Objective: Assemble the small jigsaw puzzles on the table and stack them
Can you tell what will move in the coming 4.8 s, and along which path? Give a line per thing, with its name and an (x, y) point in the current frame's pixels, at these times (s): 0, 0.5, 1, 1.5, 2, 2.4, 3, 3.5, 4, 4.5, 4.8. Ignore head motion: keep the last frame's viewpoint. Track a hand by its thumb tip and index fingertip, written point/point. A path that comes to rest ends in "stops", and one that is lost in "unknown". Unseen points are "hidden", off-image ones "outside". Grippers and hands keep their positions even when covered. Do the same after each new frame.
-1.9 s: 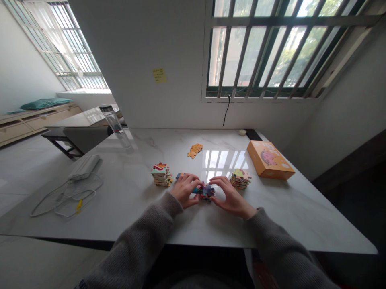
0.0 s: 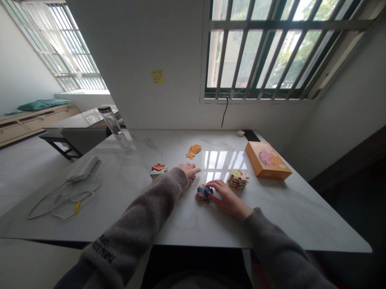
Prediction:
blue puzzle piece with yellow patch: (205, 191) (205, 192) (210, 187) (241, 175) (239, 174) hidden hidden hidden hidden hidden hidden
pink puzzle piece: hidden hidden hidden (205, 191) (208, 190) (238, 172) (239, 173) hidden hidden hidden hidden
pink puzzle piece: hidden hidden hidden hidden hidden (205, 191) (205, 190) (226, 175) (239, 173) stops
left hand: (191, 181)/(200, 172) (203, 199)/(206, 186) (204, 196)/(206, 182) (203, 199)/(204, 190) (204, 197)/(205, 189) (203, 198)/(205, 186) (201, 197)/(204, 185) (202, 197)/(205, 186) (201, 199)/(203, 188) (203, 198)/(203, 190) (204, 198)/(204, 190)
right hand: (210, 195)/(205, 188) (211, 197)/(207, 187) (213, 192)/(211, 184) (244, 179)/(243, 173) (212, 198)/(207, 190) (238, 179)/(237, 174) (234, 186)/(231, 182) (231, 183)/(229, 178) (241, 180)/(240, 177) (213, 199)/(208, 190) (210, 199)/(206, 191)

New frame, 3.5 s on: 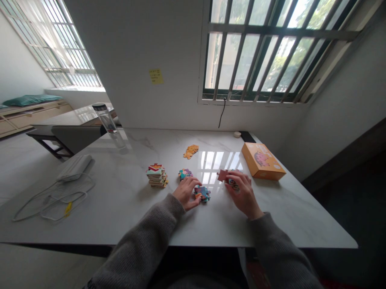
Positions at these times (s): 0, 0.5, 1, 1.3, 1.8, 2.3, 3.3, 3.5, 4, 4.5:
pink puzzle piece: (223, 175) (236, 173) (236, 173) (236, 173) (236, 173) (236, 173) hidden hidden hidden hidden
blue and red puzzle piece: (203, 192) (203, 192) (203, 192) (204, 192) (204, 194) (214, 185) (237, 173) (237, 173) hidden hidden
orange and teal puzzle piece: hidden hidden hidden hidden hidden (203, 193) (203, 191) (206, 192) (236, 172) (237, 172)
right hand: (227, 183)/(226, 178) (238, 180)/(237, 178) (210, 199)/(205, 190) (207, 199)/(203, 191) (206, 201)/(203, 192) (218, 192)/(217, 185) (209, 201)/(207, 193) (212, 198)/(210, 190) (240, 176)/(241, 173) (214, 195)/(209, 189)

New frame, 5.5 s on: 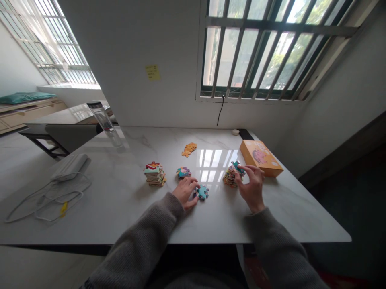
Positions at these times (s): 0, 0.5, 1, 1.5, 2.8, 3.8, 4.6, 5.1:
light teal puzzle piece: (202, 192) (203, 191) (213, 179) (237, 169) hidden hidden hidden hidden
blue and purple puzzle piece: hidden hidden (201, 191) (202, 192) (237, 168) hidden hidden hidden
multicolored blue puzzle piece: hidden hidden hidden hidden (203, 192) (236, 167) stops
blue and teal puzzle piece: hidden hidden hidden hidden hidden (202, 193) (197, 182) (184, 170)
left hand: (196, 197)/(199, 189) (198, 196)/(199, 191) (200, 197)/(200, 185) (195, 199)/(200, 190) (198, 198)/(200, 192) (196, 196)/(201, 188) (194, 186)/(196, 177) (180, 174)/(184, 170)
right hand: (237, 172)/(238, 167) (221, 184)/(217, 179) (217, 186)/(217, 179) (238, 173)/(241, 168) (238, 174)/(239, 169) (239, 172)/(240, 168) (212, 191)/(207, 187) (211, 193)/(206, 190)

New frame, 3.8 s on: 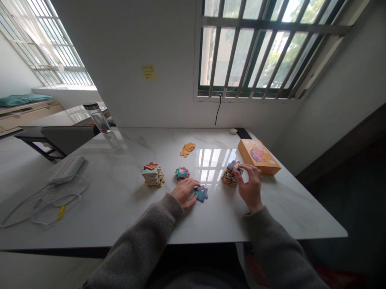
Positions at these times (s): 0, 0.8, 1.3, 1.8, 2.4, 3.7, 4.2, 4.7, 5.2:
blue and teal puzzle piece: (201, 193) (196, 182) (183, 170) (183, 172) (183, 172) hidden hidden hidden hidden
white, teal and purple puzzle piece: hidden (201, 192) (201, 192) (200, 192) (201, 195) (181, 170) stops
left hand: (195, 196)/(200, 188) (192, 186)/(195, 177) (179, 175)/(183, 170) (186, 182)/(190, 178) (199, 202)/(202, 189) (190, 188)/(193, 187) (187, 191)/(189, 192) stops
right hand: (237, 171)/(238, 167) (211, 191)/(206, 187) (210, 193)/(204, 190) (206, 194)/(203, 193) (209, 195)/(202, 191) (209, 192)/(202, 187) (190, 159)/(192, 152) (183, 151)/(189, 142) (179, 157)/(182, 149)

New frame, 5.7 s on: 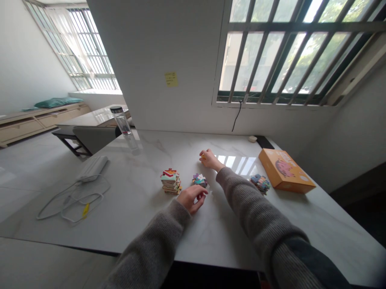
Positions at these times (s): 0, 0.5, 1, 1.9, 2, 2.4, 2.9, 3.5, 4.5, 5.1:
bunch of orange-backed puzzle pieces: (202, 157) (199, 177) (211, 195) (214, 198) (214, 199) (214, 205) (217, 206) stops
green and orange puzzle piece: hidden hidden hidden hidden hidden (213, 204) (216, 206) (218, 201) (215, 198) (215, 197)
left hand: (204, 197)/(208, 196) (196, 180)/(196, 178) (208, 199)/(208, 196) (207, 202)/(211, 188) (207, 203)/(212, 189) (209, 212)/(212, 197) (205, 205)/(209, 201) (212, 204)/(212, 202) (210, 203)/(213, 197) (211, 203)/(216, 198)
right hand: (200, 159)/(200, 156) (198, 168)/(188, 165) (218, 183)/(210, 183) (217, 203)/(209, 192) (217, 204)/(208, 194) (216, 199)/(212, 195) (215, 215)/(211, 201) (222, 201)/(212, 199) (219, 196)/(216, 184) (217, 198)/(217, 191)

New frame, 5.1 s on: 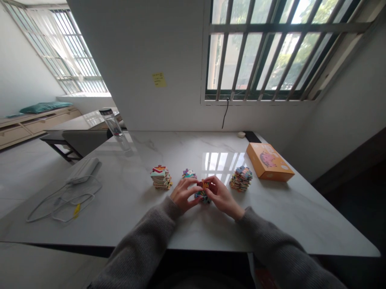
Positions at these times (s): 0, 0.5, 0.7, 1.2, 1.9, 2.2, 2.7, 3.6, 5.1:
green and orange puzzle piece: (202, 188) (201, 186) (191, 172) (189, 174) (189, 173) (189, 173) (189, 173) (189, 173) hidden
light blue patterned puzzle piece: hidden hidden hidden hidden hidden (205, 193) (203, 194) (201, 187) (189, 172)
left hand: (199, 195)/(203, 190) (199, 191)/(204, 182) (191, 178)/(193, 169) (186, 179)/(189, 175) (191, 185)/(196, 179) (198, 195)/(200, 192) (203, 201)/(203, 194) (200, 194)/(203, 187) (194, 190)/(198, 189)
right hand: (203, 189)/(205, 184) (205, 186)/(205, 175) (210, 182)/(210, 172) (211, 183)/(209, 172) (207, 204)/(201, 190) (207, 202)/(202, 189) (210, 199)/(203, 191) (205, 183)/(202, 179) (212, 200)/(207, 195)

